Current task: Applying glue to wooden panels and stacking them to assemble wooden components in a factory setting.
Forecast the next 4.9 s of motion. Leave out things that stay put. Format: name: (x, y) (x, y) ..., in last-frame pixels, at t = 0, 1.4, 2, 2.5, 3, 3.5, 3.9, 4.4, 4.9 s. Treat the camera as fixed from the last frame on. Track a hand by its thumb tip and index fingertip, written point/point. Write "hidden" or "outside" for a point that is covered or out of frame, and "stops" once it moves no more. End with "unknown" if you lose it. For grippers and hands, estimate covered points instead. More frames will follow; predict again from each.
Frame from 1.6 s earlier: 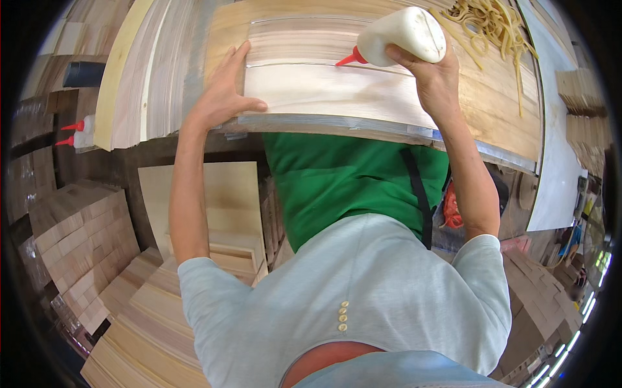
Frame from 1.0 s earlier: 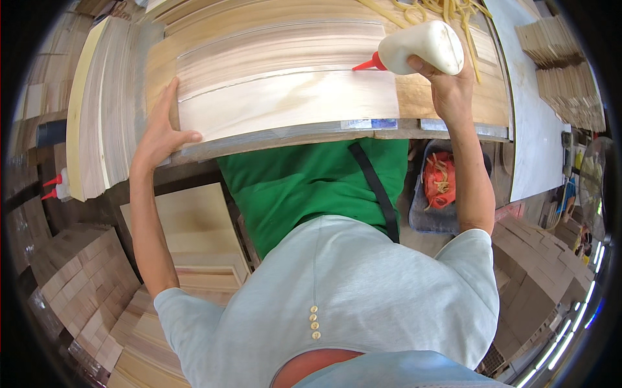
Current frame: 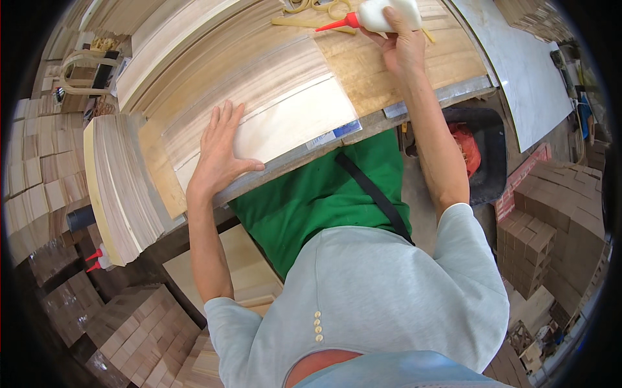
white glue bottle with red nozzle: (385, 14) (398, 46) (405, 60) (418, 82) (435, 106) (260, 55) (162, 135) (161, 149) (150, 123)
left hand: (259, 170)/(240, 105) (260, 164)/(254, 110) (259, 164)/(262, 117) (256, 164)/(261, 116) unknown
right hand: (389, 10)/(386, 2) (400, 46)/(403, 32) (408, 60)/(412, 46) (420, 83)/(427, 68) (435, 109)/(446, 89) (256, 63)/(253, 25) (154, 151)/(146, 135) (155, 171)/(142, 152) (145, 140)/(135, 126)

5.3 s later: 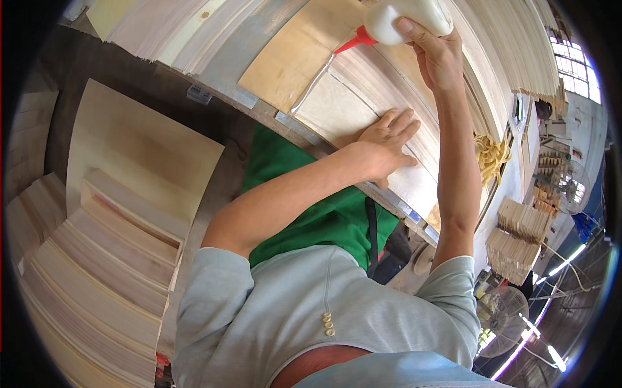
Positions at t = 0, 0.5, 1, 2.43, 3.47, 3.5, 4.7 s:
white glue bottle with red nozzle: (404, 17) (426, 15) (513, 126) (469, 158) (500, 201) stops
small square wooden panel: hidden hidden hidden (481, 200) (472, 190) (471, 190) (432, 181)
yellow rubber band: (463, 140) (463, 140) (463, 140) (463, 140) (463, 140) (463, 140) (465, 125)
yellow rubber band: (488, 243) (488, 243) (488, 243) (488, 243) (488, 243) (488, 243) (485, 192)
left hand: (379, 183)/(412, 162) (376, 183)/(411, 162) (369, 179)/(410, 159) (354, 166)/(398, 146) (367, 195)/(411, 146) (369, 198)/(413, 149) (450, 132)/(450, 126)
right hand: (400, 21)/outside (421, 14)/outside (514, 125)/(510, 107) (463, 153)/(464, 143) (464, 203)/(481, 179) (465, 202)/(481, 182) (467, 188)/(467, 190)

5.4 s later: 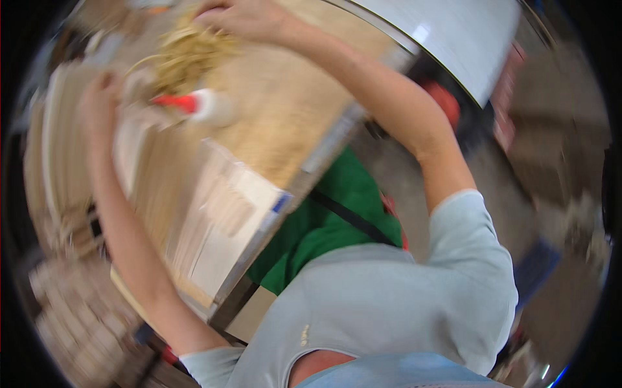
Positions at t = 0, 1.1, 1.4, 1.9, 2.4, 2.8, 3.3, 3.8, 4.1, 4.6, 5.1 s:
small square wooden panel: hidden hidden hidden hidden hidden hidden hidden hidden hidden outside (318, 10)
stack of small wooden panels: hidden hidden hidden hidden hidden hidden hidden hidden hidden outside (352, 138)
left hand: (115, 78)/(111, 73) (213, 195)/(205, 186) (318, 181)/(307, 159) unknown
right hand: (210, 27)/(212, 32) (386, 158)/(388, 160) (386, 143)/(388, 142) outside unknown

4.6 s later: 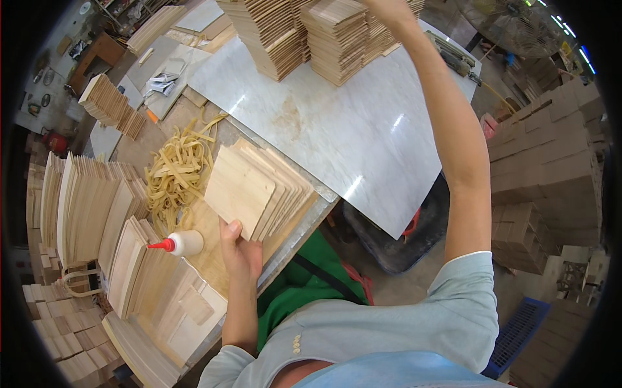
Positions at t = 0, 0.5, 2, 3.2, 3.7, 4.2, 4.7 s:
small square wooden panel: (280, 89) (243, 181) (212, 204) stops
stack of small wooden panels: (255, 190) (265, 284) (256, 311) (238, 258) (281, 313) (244, 259) (234, 229)
left hand: (232, 225)/(229, 195) (252, 312)/(250, 280) (250, 335)/(242, 306) (266, 291)/(276, 283) (272, 326)/(284, 316) (236, 286)/(211, 261) (241, 254)/(208, 242)
right hand: outside (272, 185)/(251, 154) (206, 247)/(184, 215) (263, 236)/(256, 239) (294, 291)/(268, 288) (272, 242)/(262, 225) (257, 218)/(264, 204)

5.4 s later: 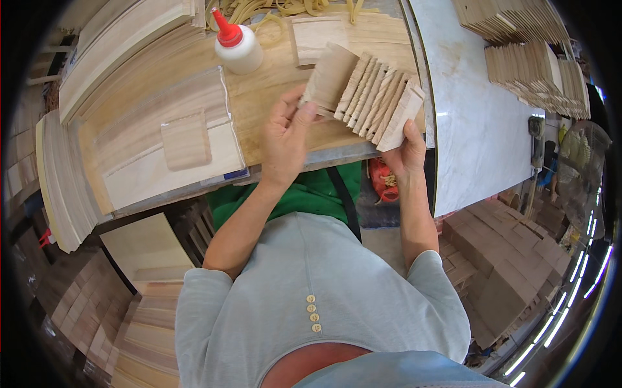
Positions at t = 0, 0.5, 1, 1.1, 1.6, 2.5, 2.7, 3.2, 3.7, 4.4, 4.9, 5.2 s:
stack of small wooden panels: (367, 97) (378, 104) (376, 108) (376, 110) (371, 114) (359, 113) (358, 112) (357, 112) (359, 110) (425, 130) (368, 123) (363, 121)
left hand: (316, 107)/(314, 86) (345, 118)/(340, 87) (346, 125)/(342, 93) (351, 128)/(343, 94) (355, 138)/(346, 97) (337, 132)/(328, 97) (333, 130)/(324, 97) (330, 129)/(319, 90) (334, 127)/(318, 87) (351, 75)/(347, 49) (367, 86)/(365, 74) (362, 93)/(365, 70)
right hand: (410, 121)/(388, 93) (408, 126)/(387, 101) (408, 130)/(386, 104) (408, 131)/(386, 105) (407, 133)/(387, 109) (395, 132)/(388, 112) (396, 130)/(388, 112) (396, 129)/(388, 111) (399, 129)/(393, 110) (442, 150)/(436, 128) (407, 138)/(407, 108) (398, 130)/(396, 105)

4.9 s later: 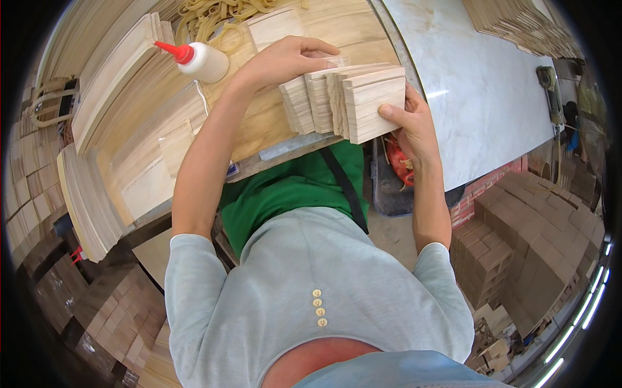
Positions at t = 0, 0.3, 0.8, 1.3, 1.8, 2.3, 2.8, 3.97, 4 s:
stack of small wooden panels: (342, 100) (336, 99) (339, 95) (331, 102) (319, 95) (289, 47) (295, 52) (301, 63) (300, 63)
thin stack of small wooden panels: hidden hidden (374, 94) (443, 66) (436, 65) stops
left hand: (331, 63)/(333, 53) (322, 71)/(330, 49) (317, 90)/(314, 45) (313, 99)/(304, 47) (304, 98)/(272, 71) (280, 66)/(260, 52) (289, 78)/(252, 58) (298, 94)/(259, 62) (299, 94)/(259, 63)
right hand: (382, 104)/(382, 76) (371, 99)/(371, 76) (379, 92)/(376, 75) (458, 66)/(456, 60) (337, 97)/(339, 79) (300, 41)/(310, 33) (300, 51)/(313, 37) (312, 62)/(327, 41) (312, 62)/(327, 41)

